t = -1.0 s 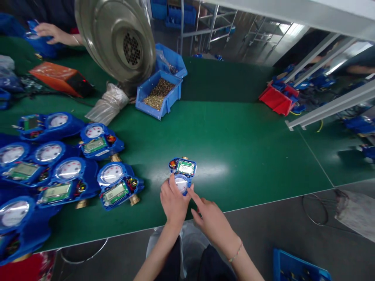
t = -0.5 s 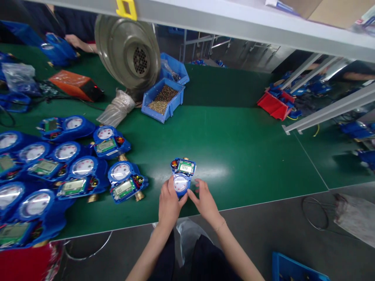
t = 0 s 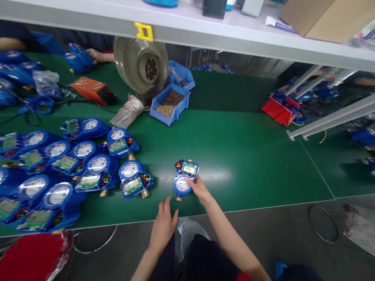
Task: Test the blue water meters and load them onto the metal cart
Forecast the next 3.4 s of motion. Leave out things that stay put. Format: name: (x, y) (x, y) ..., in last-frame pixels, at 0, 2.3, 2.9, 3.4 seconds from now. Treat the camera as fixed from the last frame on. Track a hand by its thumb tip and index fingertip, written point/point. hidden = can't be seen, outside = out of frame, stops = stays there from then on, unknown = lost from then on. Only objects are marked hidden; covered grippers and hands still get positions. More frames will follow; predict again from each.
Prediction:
left hand: (174, 210)/(172, 197) (159, 249)/(166, 239) stops
right hand: (187, 178)/(189, 172) (179, 180)/(184, 162) (180, 181)/(181, 165) (178, 180)/(185, 160)

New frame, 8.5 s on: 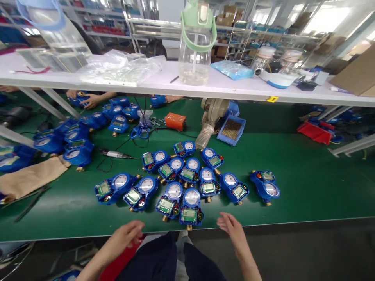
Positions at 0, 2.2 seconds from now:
left hand: (144, 222)/(145, 226) (198, 150)/(195, 155)
right hand: (223, 214)/(219, 214) (198, 145)/(196, 147)

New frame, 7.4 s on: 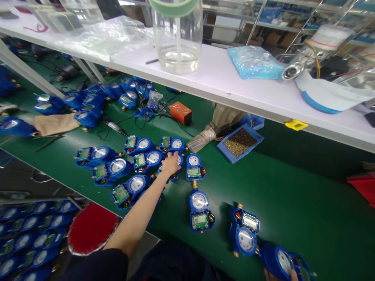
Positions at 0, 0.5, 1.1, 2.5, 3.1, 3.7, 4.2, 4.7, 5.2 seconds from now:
blue water meter: (244, 232) (244, 232) (244, 232) (244, 233) (246, 241) (246, 241) (242, 238) (243, 239) (245, 242)
blue water meter: (287, 266) (287, 265) (288, 269) (277, 249) (277, 255) (277, 256) (276, 254) (269, 250) (274, 254)
blue water meter: (200, 212) (200, 212) (186, 216) (187, 205) stops
left hand: (180, 166)/(177, 153) (185, 191)/(182, 189) (184, 210)/(180, 207) (249, 238)/(231, 218) (254, 249)/(239, 232) (253, 250)/(239, 232) (243, 248)/(231, 236) (245, 248)/(233, 238) (248, 249)/(237, 238)

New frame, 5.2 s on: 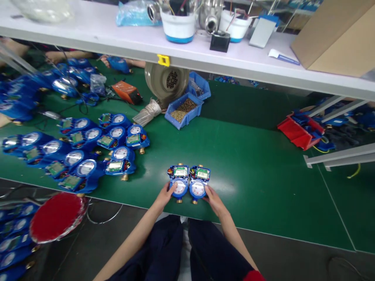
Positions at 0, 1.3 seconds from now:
blue water meter: (179, 181) (169, 175)
left hand: (176, 183)/(175, 181) (166, 176)/(165, 173)
right hand: (205, 185)/(201, 183) (197, 184)/(197, 180)

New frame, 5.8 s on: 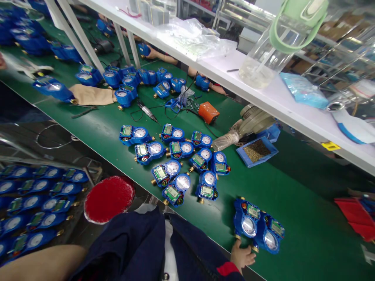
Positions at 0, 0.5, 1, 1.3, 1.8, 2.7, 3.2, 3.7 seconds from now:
blue water meter: (166, 171) (166, 171) (165, 172) (150, 181) (123, 187) outside outside (298, 262)
right hand: (240, 238)/(250, 242) (227, 244)/(235, 247) (190, 221)/(188, 220) (182, 210)/(182, 210) (185, 199)/(184, 200) outside outside outside

